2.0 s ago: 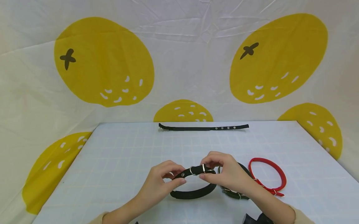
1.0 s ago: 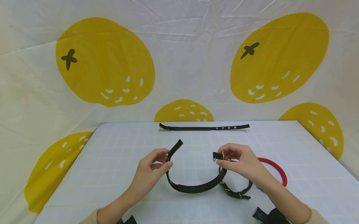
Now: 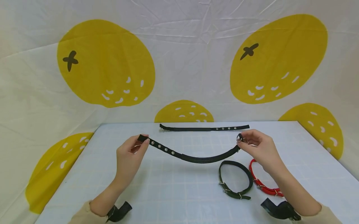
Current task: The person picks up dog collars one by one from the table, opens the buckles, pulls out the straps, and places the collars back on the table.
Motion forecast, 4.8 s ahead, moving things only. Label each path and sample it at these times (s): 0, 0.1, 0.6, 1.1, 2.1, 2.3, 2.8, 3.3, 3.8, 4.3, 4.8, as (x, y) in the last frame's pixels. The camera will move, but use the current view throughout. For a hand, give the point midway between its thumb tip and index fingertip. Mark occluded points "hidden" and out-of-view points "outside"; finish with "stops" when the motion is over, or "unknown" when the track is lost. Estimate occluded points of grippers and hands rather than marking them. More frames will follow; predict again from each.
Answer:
black dog collar: (194, 160) (193, 157) (196, 140) (200, 134) stops
left hand: (147, 140) (144, 138) (140, 131) (148, 131) (156, 129) (156, 130) (156, 132) (158, 134) (156, 133) (153, 133) (157, 139)
right hand: (239, 141) (242, 139) (252, 126) (258, 122) (246, 124) (245, 125) (245, 128) (247, 129) (250, 128) (257, 126) (245, 144)

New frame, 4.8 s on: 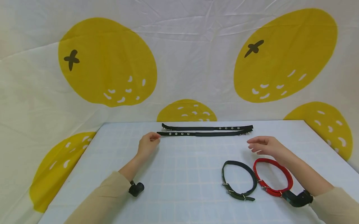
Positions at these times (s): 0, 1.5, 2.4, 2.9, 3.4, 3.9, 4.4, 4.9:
dark green dog collar: (240, 180) (239, 177) (231, 178) (220, 180) (204, 179) (200, 177) stops
left hand: (159, 139) (235, 198) (227, 194) (217, 196) (200, 187) (196, 180) (197, 176) (197, 173)
right hand: (250, 144) (242, 202) (236, 199) (227, 200) (209, 189) (201, 180) (198, 175) (199, 174)

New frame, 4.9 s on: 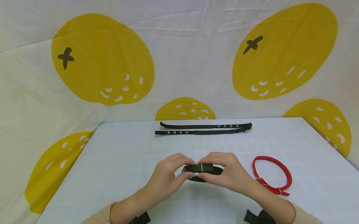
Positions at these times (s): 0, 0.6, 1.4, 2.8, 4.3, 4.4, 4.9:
left hand: (196, 173) (192, 171) (189, 170) (195, 169) (195, 174) (195, 174) (196, 177)
right hand: (198, 174) (200, 172) (199, 171) (203, 157) (211, 160) (211, 161) (208, 164)

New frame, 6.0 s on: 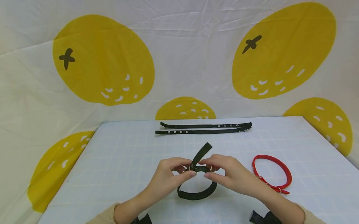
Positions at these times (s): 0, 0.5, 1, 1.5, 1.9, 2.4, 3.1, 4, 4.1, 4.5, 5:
dark green dog collar: (197, 180) (199, 177) (195, 180) (193, 171) (194, 174) (196, 177) (194, 177) (192, 177) (192, 177) (195, 174) (195, 171)
left hand: (196, 171) (196, 175) (199, 173) (195, 170) (195, 173) (198, 177) (197, 178) (191, 166) (191, 167) (187, 168) (183, 169)
right hand: (202, 173) (205, 173) (205, 170) (210, 159) (212, 160) (212, 161) (214, 164) (203, 173) (203, 175) (207, 170) (210, 169)

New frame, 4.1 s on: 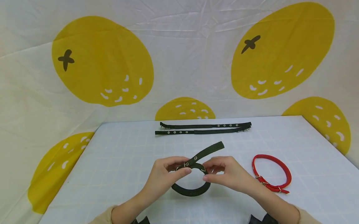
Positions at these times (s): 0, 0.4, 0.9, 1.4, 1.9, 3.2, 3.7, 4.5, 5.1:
dark green dog collar: (192, 177) (194, 174) (195, 172) (195, 171) (195, 172) (200, 178) (200, 179) (200, 182) (198, 179)
left hand: (191, 167) (186, 168) (183, 169) (179, 170) (180, 169) (193, 173) (190, 174) (199, 176) (197, 177)
right hand: (203, 175) (206, 170) (210, 169) (212, 166) (212, 166) (207, 168) (209, 169) (201, 173) (203, 175)

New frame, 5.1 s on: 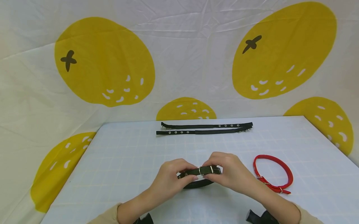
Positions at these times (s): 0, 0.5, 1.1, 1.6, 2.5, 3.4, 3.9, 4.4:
dark green dog collar: (199, 179) (194, 182) (192, 161) (195, 142) (201, 132) (203, 137) stops
left hand: (198, 177) (187, 169) (151, 134) (144, 130) (150, 134) (154, 137) stops
right hand: (204, 175) (213, 164) (233, 134) (248, 123) (251, 124) (251, 130) (258, 129) (264, 126)

